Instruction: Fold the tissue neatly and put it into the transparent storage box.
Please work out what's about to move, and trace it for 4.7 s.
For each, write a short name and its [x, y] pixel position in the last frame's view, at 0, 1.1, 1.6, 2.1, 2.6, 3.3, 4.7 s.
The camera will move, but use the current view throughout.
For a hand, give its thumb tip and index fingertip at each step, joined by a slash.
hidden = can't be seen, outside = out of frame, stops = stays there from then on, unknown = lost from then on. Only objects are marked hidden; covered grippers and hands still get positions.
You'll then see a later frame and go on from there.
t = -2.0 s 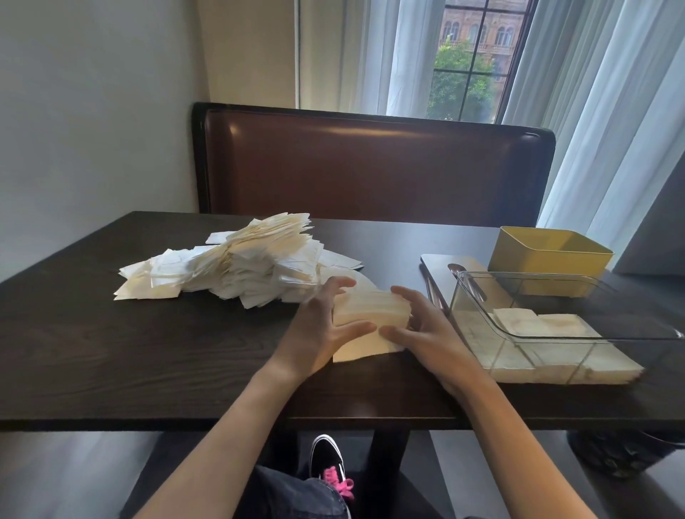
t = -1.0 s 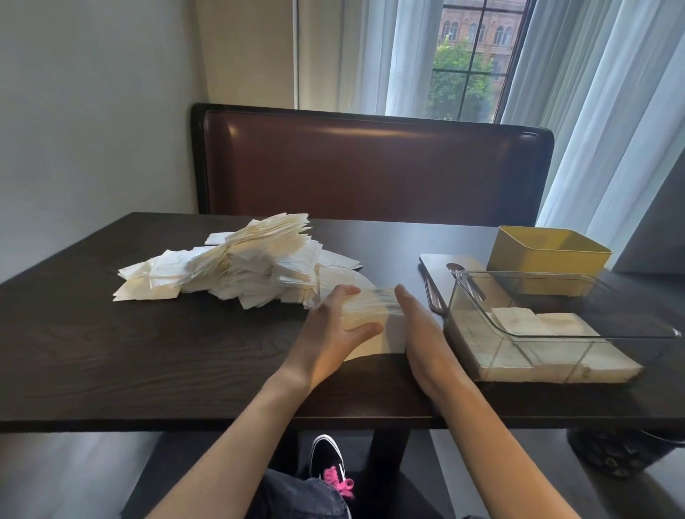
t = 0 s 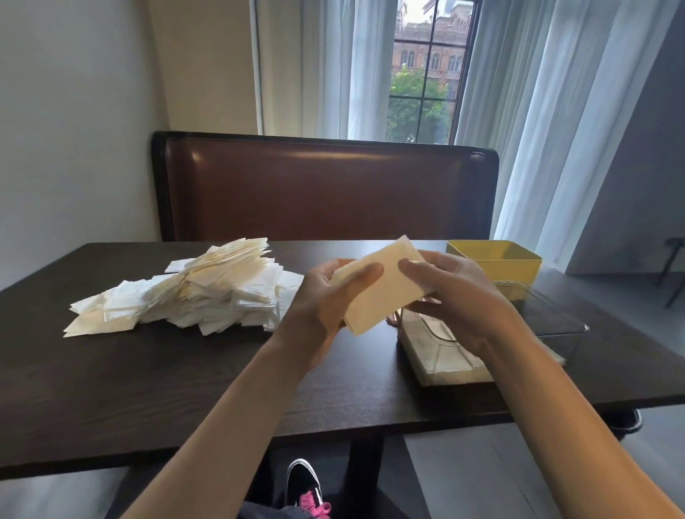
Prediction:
stack of folded white tissues: [380, 285] [446, 316] [439, 323] [449, 330] stops
left hand: [383, 270]/[375, 268] [400, 257]/[406, 273] [400, 260]/[405, 271] [398, 259]/[404, 271] [366, 247]/[380, 259] [259, 264]/[283, 282] [258, 275]/[280, 281]
right hand: [400, 262]/[395, 257] [442, 305]/[441, 315] [428, 302]/[438, 317] [444, 293]/[450, 311] [433, 247]/[419, 269] [306, 293]/[305, 290] [307, 301]/[306, 295]

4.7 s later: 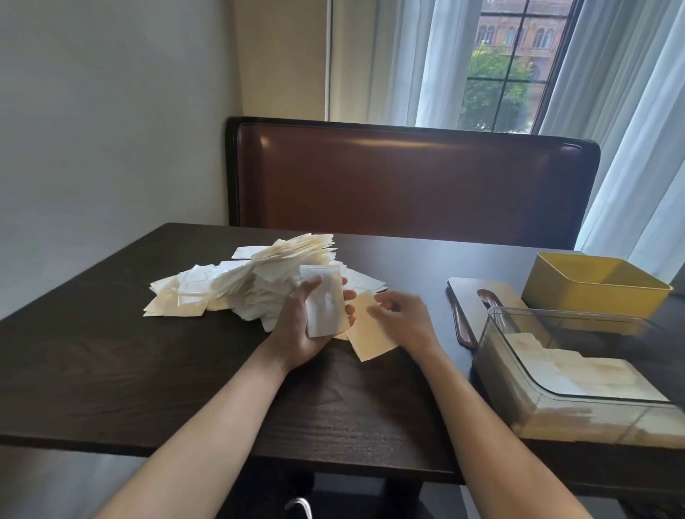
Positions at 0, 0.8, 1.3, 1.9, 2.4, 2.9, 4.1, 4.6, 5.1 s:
bunch of folded white tissues: [324, 301] [353, 311] [334, 300] [272, 265] [234, 234] [247, 247] [242, 258] [243, 259] [218, 243]
single white tissue sheet: hidden hidden hidden hidden hidden hidden hidden [233, 220] [189, 164]
left hand: [324, 276]/[345, 283] [353, 294]/[370, 296] [327, 282]/[349, 283] [271, 248]/[291, 240] [232, 216]/[252, 219] [245, 229]/[267, 232] [235, 238]/[261, 245] [234, 238]/[259, 249] [206, 224]/[230, 225]
right hand: [371, 306]/[370, 299] [369, 290]/[364, 287] [384, 281]/[379, 283] [322, 246]/[321, 245] [285, 244]/[300, 260] [291, 242]/[303, 252] [280, 261]/[299, 269] [283, 240]/[288, 239] [279, 177]/[276, 177]

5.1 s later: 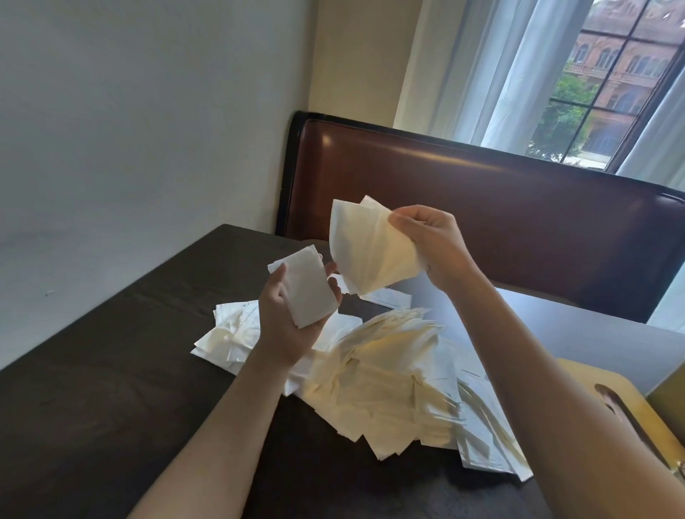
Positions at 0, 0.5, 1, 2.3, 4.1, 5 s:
bunch of folded white tissues: [304, 286] [303, 285] [310, 290] [327, 299] [328, 296] [336, 303]
single white tissue sheet: [359, 246] [306, 451] stops
left hand: [294, 262]/[319, 265] [292, 258]/[316, 258] [298, 262]/[320, 267] [324, 273]/[347, 286] [340, 284]/[331, 281] [312, 257]/[357, 273]
right hand: [390, 219]/[389, 221] [385, 279]/[385, 283] [388, 232]/[382, 235] [371, 306]/[375, 313] [369, 255]/[369, 254] [360, 234]/[360, 233]

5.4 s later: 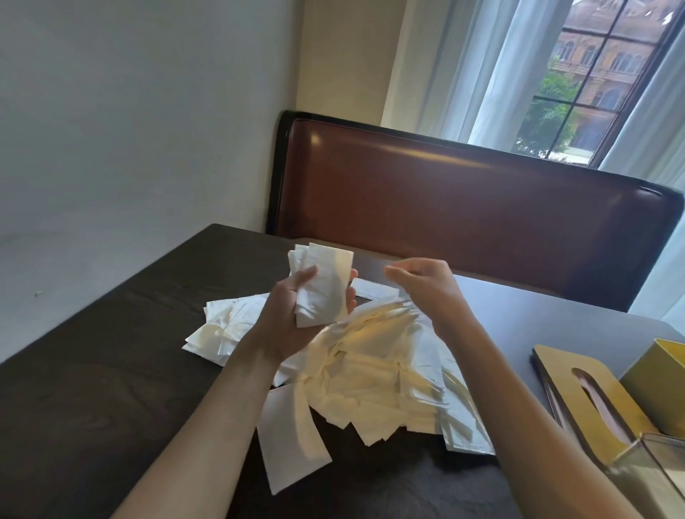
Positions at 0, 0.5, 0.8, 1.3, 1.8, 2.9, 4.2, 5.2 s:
bunch of folded white tissues: [322, 285] [355, 307] [374, 317] [419, 334] [431, 338] [447, 344] [438, 366] [411, 352]
left hand: [323, 268]/[349, 271] [356, 286]/[379, 293] [377, 298]/[391, 308] [427, 315]/[439, 319] [456, 333]/[457, 329] [449, 324]/[461, 325] [445, 331]/[471, 347] [420, 326]/[432, 331]
right hand: [384, 266]/[384, 268] [404, 325]/[405, 310] [443, 319]/[442, 301] [521, 347]/[510, 333] [483, 338]/[484, 336] [470, 338]/[459, 329] [454, 317]/[446, 313] [475, 323]/[472, 332]

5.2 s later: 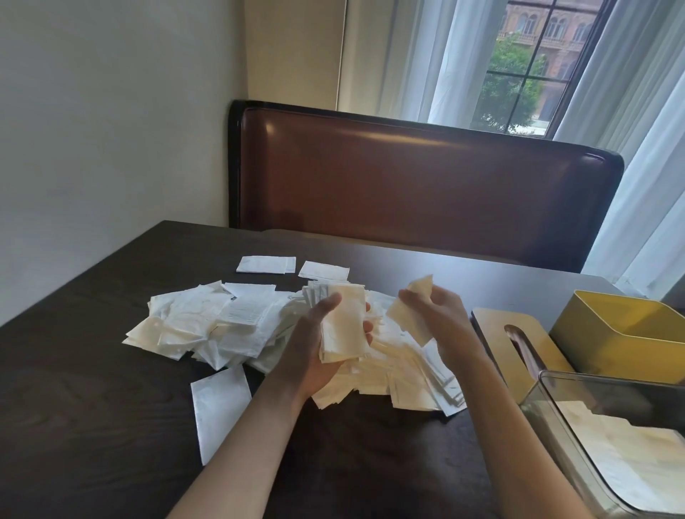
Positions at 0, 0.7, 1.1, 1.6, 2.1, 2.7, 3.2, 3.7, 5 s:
bunch of folded white tissues: [341, 322] [346, 329] [342, 345] [239, 326] [203, 341] [196, 345] [193, 347] [205, 348] [189, 338]
single white tissue sheet: [221, 409] [221, 409] [221, 409] [221, 409] [221, 409] [249, 426] [234, 347] [201, 348] hidden
left hand: [346, 296]/[363, 301] [328, 285]/[375, 309] [343, 305]/[374, 318] [231, 302]/[262, 306] [191, 319]/[225, 321] [182, 322]/[211, 315] [180, 326]/[208, 319] [196, 327]/[224, 326] [190, 308]/[211, 316]
right hand: [401, 289]/[400, 298] [373, 287]/[369, 294] [344, 302]/[340, 303] [312, 314]/[285, 334] [262, 346]/[237, 385] [240, 391]/[254, 377] [241, 321]/[243, 324] [228, 317]/[217, 324] [196, 323]/[189, 328]

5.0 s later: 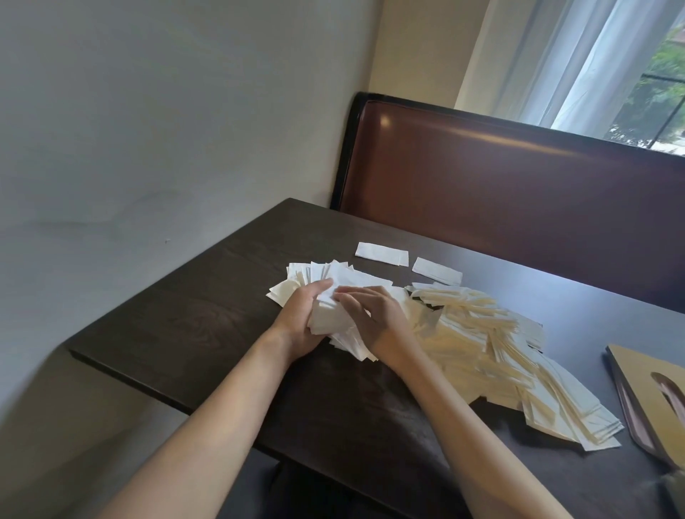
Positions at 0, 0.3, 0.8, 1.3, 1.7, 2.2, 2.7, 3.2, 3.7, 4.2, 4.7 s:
bunch of folded white tissues: [332, 307] [344, 301] [335, 289] [333, 288] [344, 300] [330, 281] [330, 283] [326, 281] [339, 293] [360, 301] [374, 312]
left hand: [334, 281]/[350, 292] [342, 282]/[363, 287] [335, 276]/[351, 280] [339, 277]/[340, 278] [334, 267]/[357, 281] [332, 276]/[330, 272] [331, 276]/[330, 271] [328, 272]/[328, 272] [344, 283]/[343, 282] [368, 295]/[376, 299] [372, 307]/[380, 296]
right hand: [343, 295]/[332, 298] [354, 279]/[362, 260] [383, 281]/[387, 271] [388, 271]/[390, 262] [365, 256]/[366, 249] [380, 292]/[388, 279] [389, 278]/[385, 277] [398, 249]/[390, 250] [405, 247]/[394, 249] [382, 267]/[377, 261] [387, 280]/[382, 274]

